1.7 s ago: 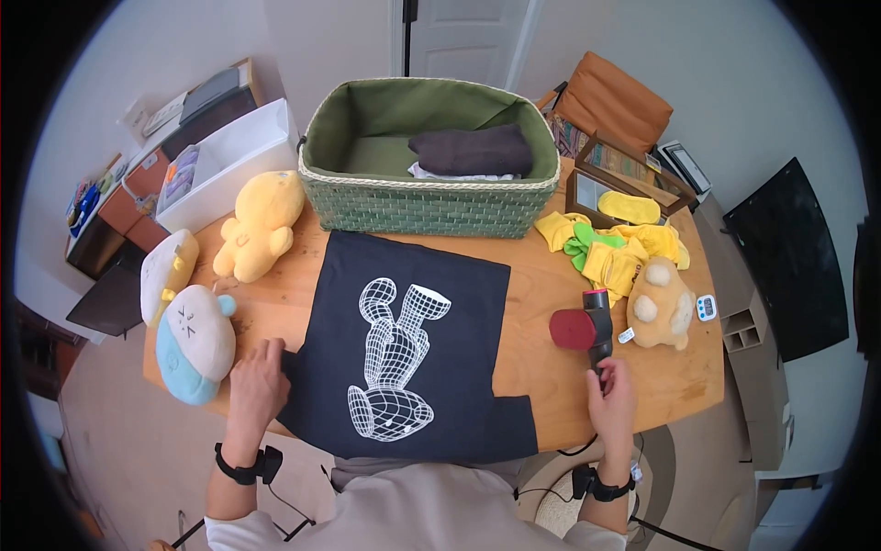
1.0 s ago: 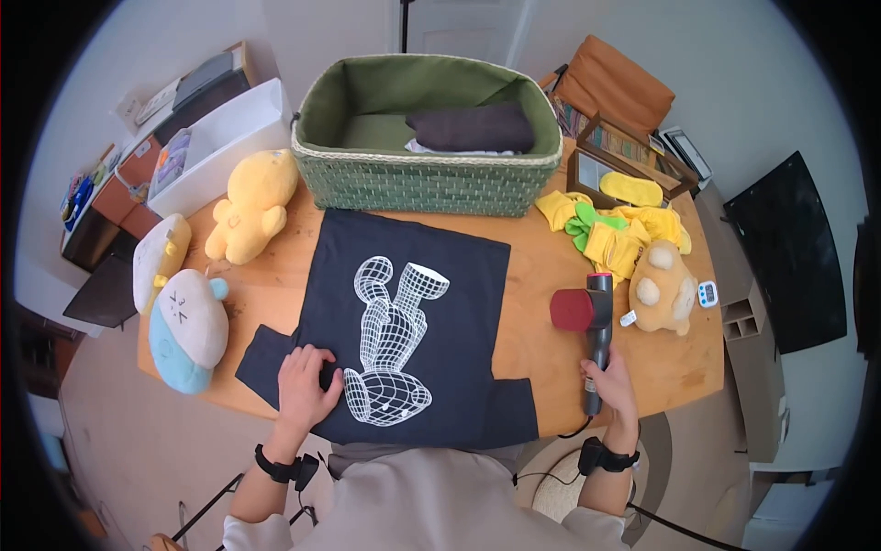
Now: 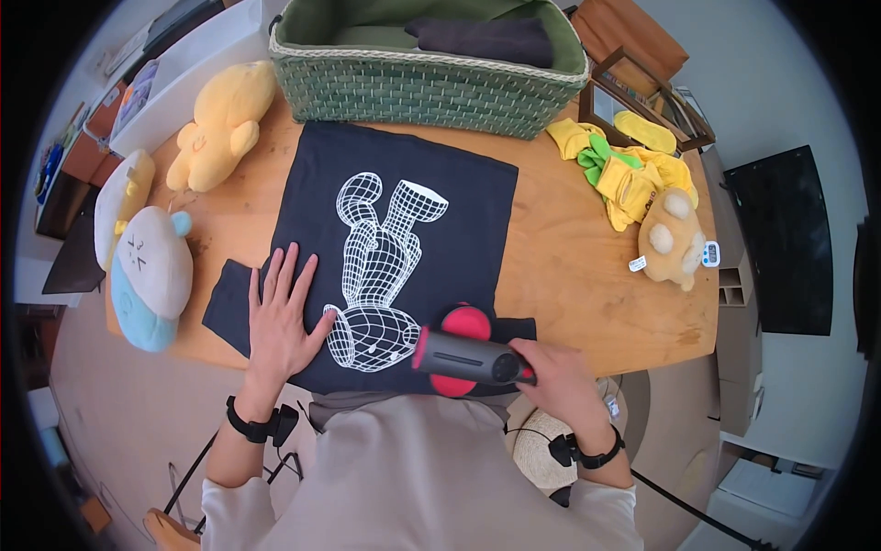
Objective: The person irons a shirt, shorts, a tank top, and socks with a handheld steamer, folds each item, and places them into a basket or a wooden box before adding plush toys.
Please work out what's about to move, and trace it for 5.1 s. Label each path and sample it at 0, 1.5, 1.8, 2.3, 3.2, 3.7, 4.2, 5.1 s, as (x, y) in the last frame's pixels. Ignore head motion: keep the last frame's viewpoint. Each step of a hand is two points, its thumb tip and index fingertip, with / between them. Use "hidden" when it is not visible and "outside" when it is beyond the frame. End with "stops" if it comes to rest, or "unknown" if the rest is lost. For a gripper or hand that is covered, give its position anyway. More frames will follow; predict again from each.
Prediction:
dark T-shirt with white bear print: (385, 262) (385, 262) (385, 262) (385, 262) (385, 262) (385, 262) (384, 250) (489, 260)
gray and red handheld steamer: (468, 358) (412, 338) (451, 321) (490, 244) (600, 231) (629, 315) (634, 319) (640, 383)
left hand: (328, 313)/(310, 257) (310, 308)/(303, 262) (312, 311)/(301, 261) (317, 316)/(303, 266) (320, 315)/(306, 270) (477, 376)/(479, 312) (518, 335)/(525, 280) (592, 334)/(596, 317)
right hand: (518, 383)/(513, 346) (462, 364)/(463, 335) (471, 368)/(482, 341) (470, 313)/(481, 291) (591, 303)/(579, 262) (617, 378)/(601, 339) (618, 377)/(607, 343) (620, 440)/(612, 410)

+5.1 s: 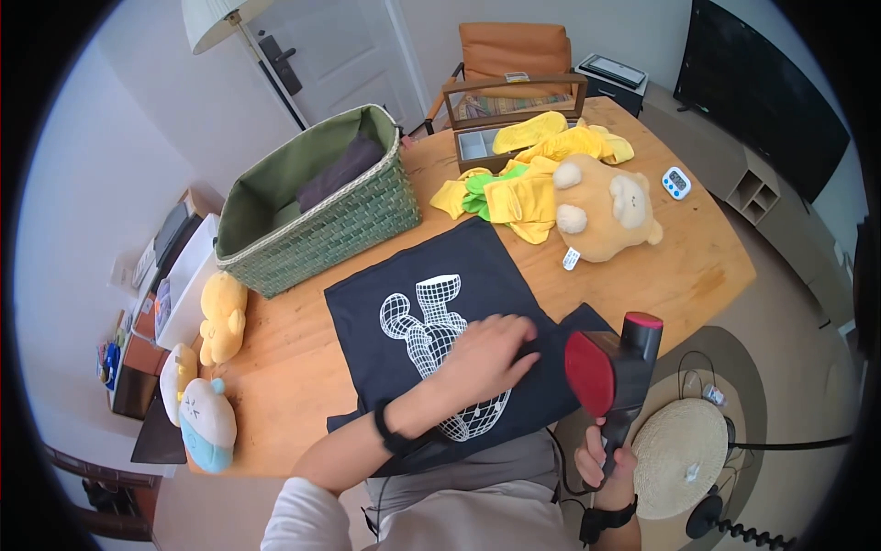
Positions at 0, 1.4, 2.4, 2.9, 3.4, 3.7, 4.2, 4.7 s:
dark T-shirt with white bear print: (443, 337) (452, 355) (452, 355) (440, 343) stops
gray and red handheld steamer: (622, 379) (411, 305) (475, 388) (510, 417) (471, 416) (531, 436) (441, 350) (343, 329)
left hand: (528, 358)/(522, 340) (372, 440)/(356, 415) (368, 359)/(363, 344) (391, 265)/(379, 247) (408, 310)/(383, 269) (392, 328)/(379, 283) (387, 440)/(378, 426) (388, 444)/(379, 439)
right hand: (626, 455)/(600, 425) (429, 362)/(437, 339) (501, 458)/(505, 422) (530, 483)/(538, 450) (506, 470)/(510, 434) (557, 498)/(561, 462) (467, 420)/(467, 390) (362, 375)/(372, 355)

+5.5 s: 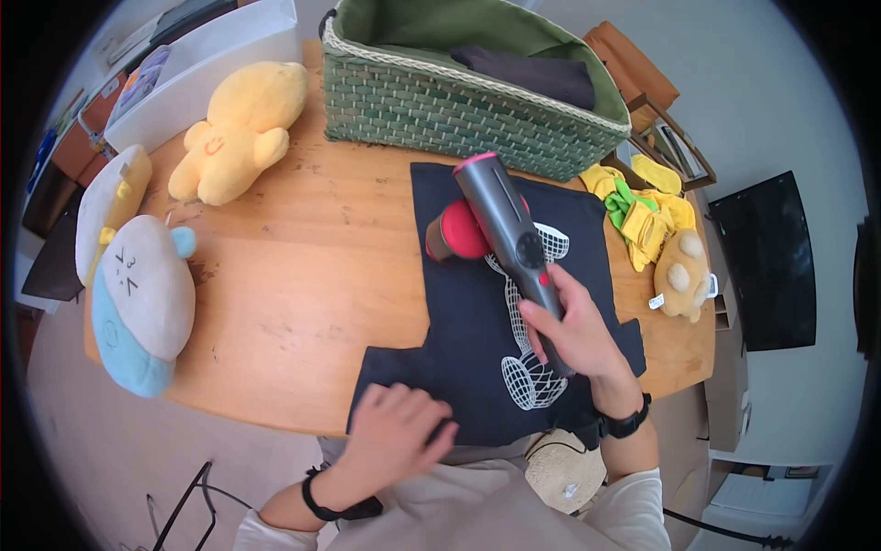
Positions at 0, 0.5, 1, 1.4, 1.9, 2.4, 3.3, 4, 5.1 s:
dark T-shirt with white bear print: (502, 306) (502, 306) (502, 306) (502, 306) (502, 306) (502, 306) (519, 305) (516, 305) (508, 330)
gray and red handheld steamer: (502, 231) (522, 387) (535, 424) (440, 407) (448, 345) (663, 357) (690, 348) stops
left hand: (445, 424)/(442, 411) (380, 375)/(383, 351) (330, 373)/(334, 364) (246, 418)/(279, 387) (224, 440)/(263, 392) (248, 421)/(280, 398) (394, 404)/(379, 399) (364, 410)/(359, 406) (488, 460)/(499, 433)
right hand: (517, 308)/(516, 282) (552, 450)/(553, 411) (568, 476)/(566, 437) (496, 460)/(486, 416) (481, 437)/(469, 388) (661, 390)/(649, 375) (683, 361)/(681, 362) (638, 378)/(648, 366) (595, 409)/(601, 403)

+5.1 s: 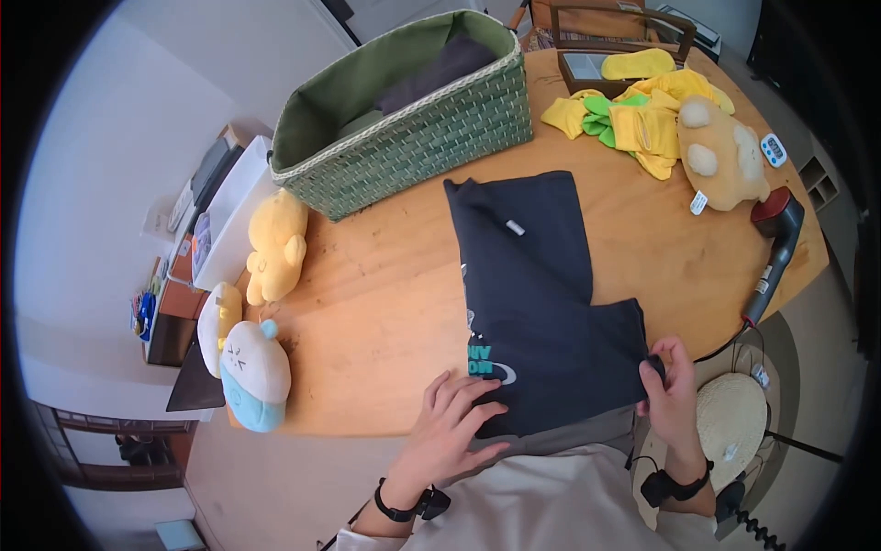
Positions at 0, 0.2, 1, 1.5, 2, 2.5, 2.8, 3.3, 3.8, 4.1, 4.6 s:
dark T-shirt with white bear print: (534, 306) (534, 311) (531, 326) (537, 324) (547, 319) (542, 319) (515, 306) (513, 303) (513, 303) (512, 311) (511, 313)
left hand: (507, 440)/(503, 411) (491, 445)/(495, 423) (500, 240)/(489, 224) (498, 237)/(504, 218) (528, 192)/(529, 183) (519, 238)/(501, 214) (459, 204)/(443, 188) (491, 433)/(533, 400) (479, 442)/(496, 430) (485, 441)/(497, 426) (490, 447)/(492, 429)
right hand: (638, 366)/(647, 356) (647, 371)/(661, 361) (614, 353)/(623, 356) (614, 354)/(625, 362) (614, 355)/(623, 363) (623, 364)/(642, 341) (622, 344)/(635, 327) (628, 394)/(624, 348) (633, 391)/(627, 365) (641, 386)/(637, 371) (634, 354)/(633, 345)

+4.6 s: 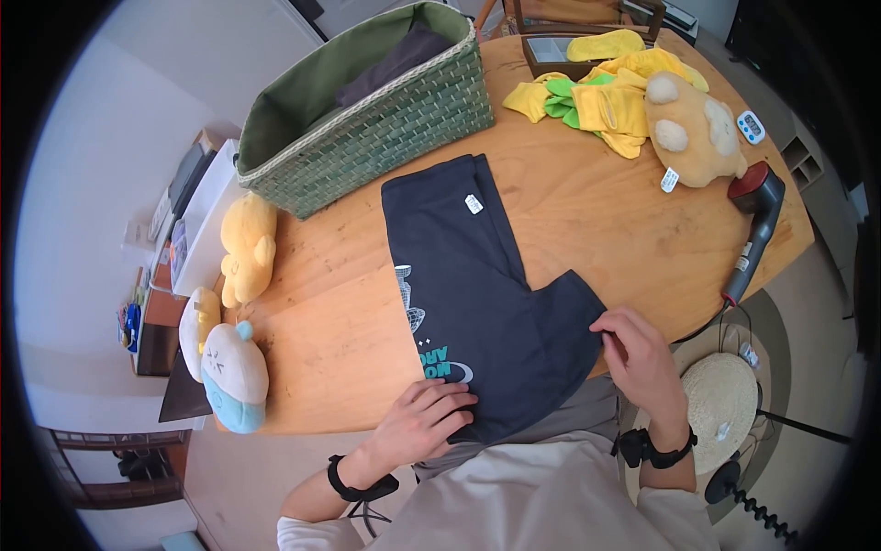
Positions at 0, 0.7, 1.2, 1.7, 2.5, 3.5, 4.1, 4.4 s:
dark T-shirt with white bear print: (475, 300) (457, 292) (463, 293) (465, 292) (459, 269) (475, 321) (468, 265) (320, 63)
green woven basket: (363, 110) (363, 110) (363, 110) (363, 110) (363, 110) (360, 102) (372, 134) (381, 155)
left hand: (463, 437)/(463, 419) (415, 345)/(413, 338) (398, 237)/(380, 213) (409, 197)/(408, 190) (376, 182)/(372, 169) (330, 129)/(310, 120) (353, 209)/(330, 201) (356, 214)/(333, 204)
right hand: (605, 338)/(603, 329) (502, 400)/(476, 390) (483, 208)/(497, 185) (461, 195)/(468, 149) (441, 158)/(441, 141) (445, 267)/(433, 224) (394, 235)/(390, 203) outside/(309, 2)

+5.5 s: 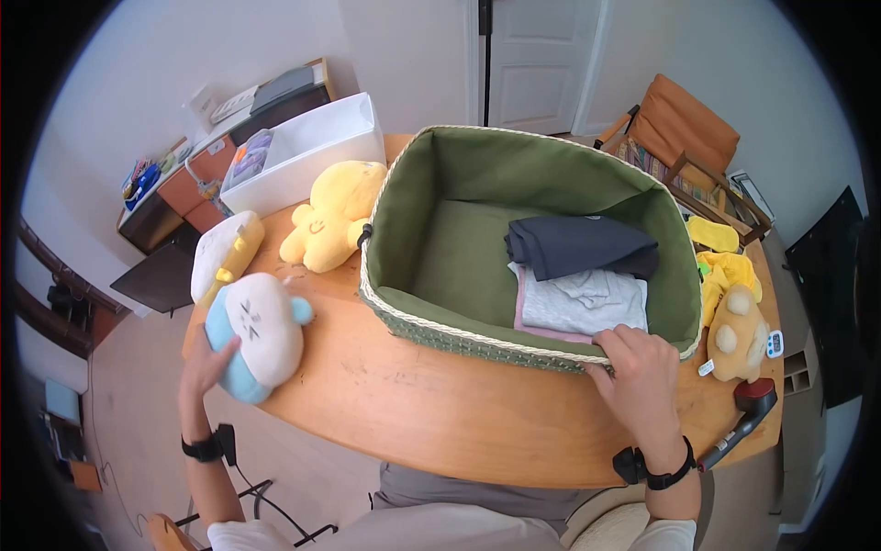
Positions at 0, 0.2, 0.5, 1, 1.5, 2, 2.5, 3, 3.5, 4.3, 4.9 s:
blue and white round plush: (256, 337) (314, 378) (367, 402) (400, 136) (447, 236) stops
yellow plush with blue eyes: (333, 215) (333, 215) (333, 215) (333, 215) (333, 215) (326, 260) (216, 220) (436, 146) (319, 289) (304, 243) (595, 241)
left hand: (239, 342)/(214, 318) (282, 382)/(262, 330) (333, 415)/(315, 339) (353, 196)/(330, 35) (396, 137)/(388, 129) (323, 277)/(313, 252) (202, 244)/(221, 222) (401, 178)/(368, 103) (311, 295)/(309, 286) (287, 239)/(281, 236) (499, 214)/(516, 205)
right hand: (592, 366)/(605, 352) (589, 368)/(602, 352) (590, 367)/(602, 347) (588, 371)/(602, 354) (588, 369)/(602, 353) (589, 364)/(603, 349) (586, 384)/(595, 366) (571, 388)/(593, 368) (568, 388)/(592, 366) (569, 386)/(591, 364) (611, 312)/(635, 259)

